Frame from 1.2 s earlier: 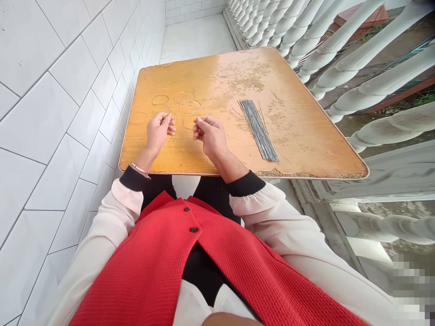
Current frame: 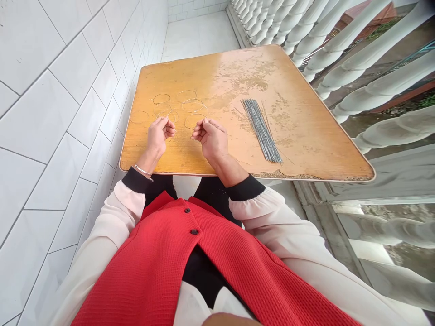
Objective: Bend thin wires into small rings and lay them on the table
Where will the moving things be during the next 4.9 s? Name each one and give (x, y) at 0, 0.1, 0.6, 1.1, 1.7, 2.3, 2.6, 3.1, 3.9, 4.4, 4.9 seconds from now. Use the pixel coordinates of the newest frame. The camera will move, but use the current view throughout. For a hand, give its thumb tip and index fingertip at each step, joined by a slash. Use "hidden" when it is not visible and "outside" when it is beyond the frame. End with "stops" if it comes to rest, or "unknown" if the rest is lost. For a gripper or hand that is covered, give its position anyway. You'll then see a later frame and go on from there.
thin metal wire: (186, 120) (185, 121) (184, 123) (182, 128) (177, 153) (184, 175) (188, 172) (190, 160) (193, 144) (194, 133) (195, 142)
left hand: (167, 117)/(168, 124) (167, 117)/(168, 124) (168, 119)/(170, 125) (166, 123)/(166, 127) (188, 117)/(190, 119) (184, 132)/(187, 134) (185, 133)/(188, 137) (175, 132)/(176, 134) (182, 133)/(184, 135) (185, 122)/(184, 130) (184, 127)/(186, 138)
right hand: (201, 116)/(199, 125) (199, 116)/(198, 125) (197, 118)/(195, 126) (194, 124)/(195, 130) (188, 119)/(189, 129) (188, 133)/(187, 134) (191, 132)/(190, 136) (200, 129)/(198, 125) (204, 135)/(205, 129) (205, 132)/(206, 135) (202, 133)/(199, 135)

